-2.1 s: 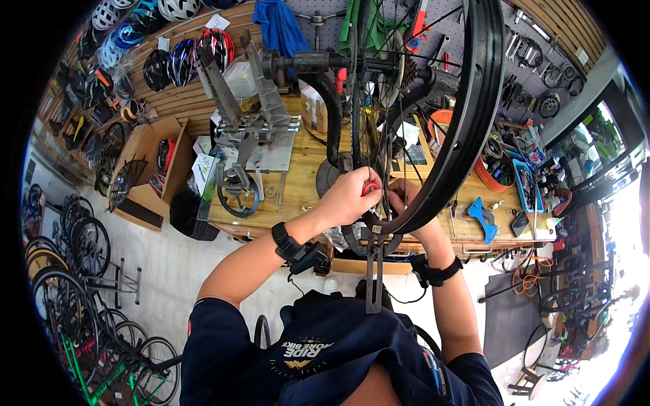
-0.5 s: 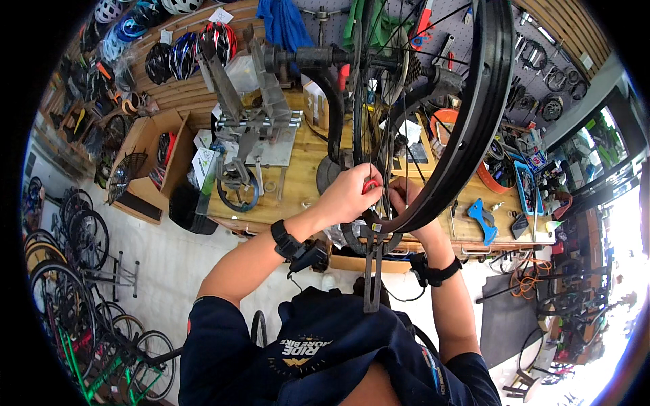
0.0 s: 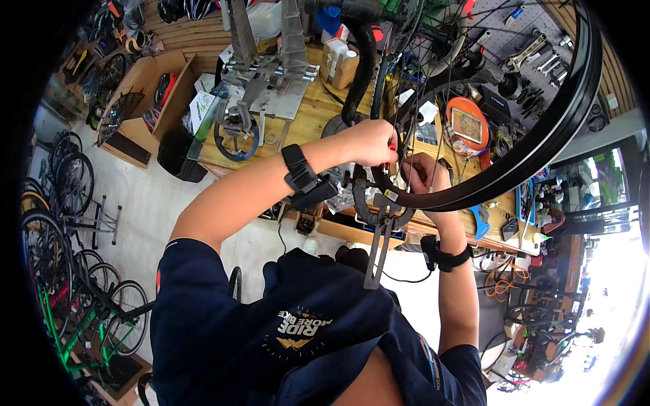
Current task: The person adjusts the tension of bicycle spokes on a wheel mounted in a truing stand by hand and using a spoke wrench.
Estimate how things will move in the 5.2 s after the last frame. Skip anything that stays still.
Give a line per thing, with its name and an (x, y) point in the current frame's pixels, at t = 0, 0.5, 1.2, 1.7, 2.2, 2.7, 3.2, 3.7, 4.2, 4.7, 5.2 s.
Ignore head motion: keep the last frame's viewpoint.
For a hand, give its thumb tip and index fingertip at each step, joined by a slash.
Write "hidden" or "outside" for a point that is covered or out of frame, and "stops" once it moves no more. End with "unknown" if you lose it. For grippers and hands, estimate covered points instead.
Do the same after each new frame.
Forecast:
red spoke wrench: (391, 150) (419, 175) (397, 162) (392, 153) (392, 148) (386, 157) (384, 149) (411, 159) (409, 165) (409, 155) (408, 155)
left hand: (391, 156)/(387, 153) (434, 169)/(430, 172) (399, 164)/(408, 167) (395, 161)/(386, 156) (401, 159)/(375, 150) (403, 140)/(384, 149) (403, 120)/(395, 114) (407, 122)/(395, 118) (407, 125)/(399, 118) stops
right hand: (406, 164)/(408, 164) (406, 174)/(409, 148) (408, 167)/(408, 167) (408, 165)/(408, 166) (411, 164)/(414, 166) (397, 160)/(396, 159) (391, 148)/(391, 154) (421, 154)/(415, 145) (417, 154)/(414, 152) (389, 157)/(410, 156) (387, 157)/(412, 158)

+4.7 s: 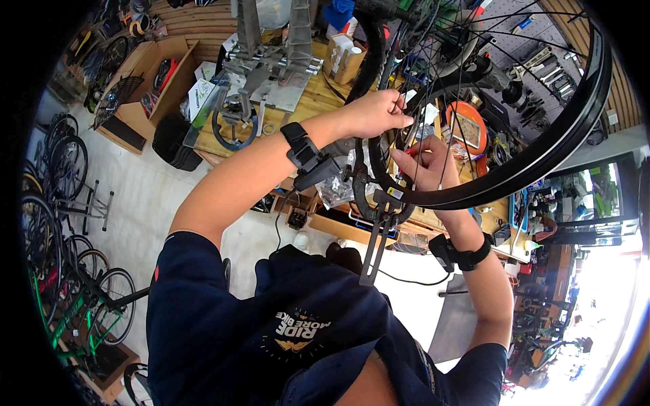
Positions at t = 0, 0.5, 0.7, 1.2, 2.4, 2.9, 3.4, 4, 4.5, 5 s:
black spoked bicycle wheel: (484, 89) (484, 88) (485, 89) (485, 90) (486, 88) (486, 90) (488, 101) (486, 98) (487, 97) (490, 103)
left hand: (410, 123)/(404, 115) (409, 125)/(404, 115) (410, 126)/(405, 116) (410, 126)/(404, 117) (408, 124)/(403, 113) (407, 123)/(404, 112) (403, 122)/(401, 111) (405, 124)/(402, 112) (413, 115)/(392, 115) (420, 163)/(416, 153)
right hand: (392, 154)/(412, 155) (389, 154)/(414, 157) (388, 155)/(414, 160) (389, 155)/(411, 158) (400, 158)/(425, 157) (397, 161)/(407, 163) (388, 160)/(397, 160) (396, 167)/(404, 171) (404, 174)/(403, 175) (425, 180)/(418, 163)

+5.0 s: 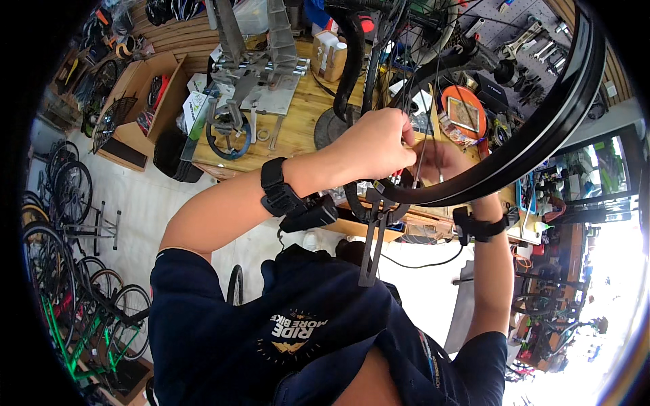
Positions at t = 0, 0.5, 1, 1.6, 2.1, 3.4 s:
red spoke wrench: (402, 152) (396, 160) (388, 148) (392, 157) (387, 147) (416, 159)
black spoked bicycle wheel: (477, 83) (471, 88) (466, 86) (459, 90) (467, 87) (472, 69)
left hand: (409, 155)/(405, 145) (399, 157)/(414, 153) (405, 159)/(389, 151) (391, 162)/(406, 155) (403, 163)/(367, 153) (448, 158)/(428, 164)
right hand: (418, 172)/(409, 155) (392, 150)/(387, 121) (388, 150)/(388, 131) (400, 131)/(394, 130) (398, 143)/(396, 142) (400, 157)/(400, 142)

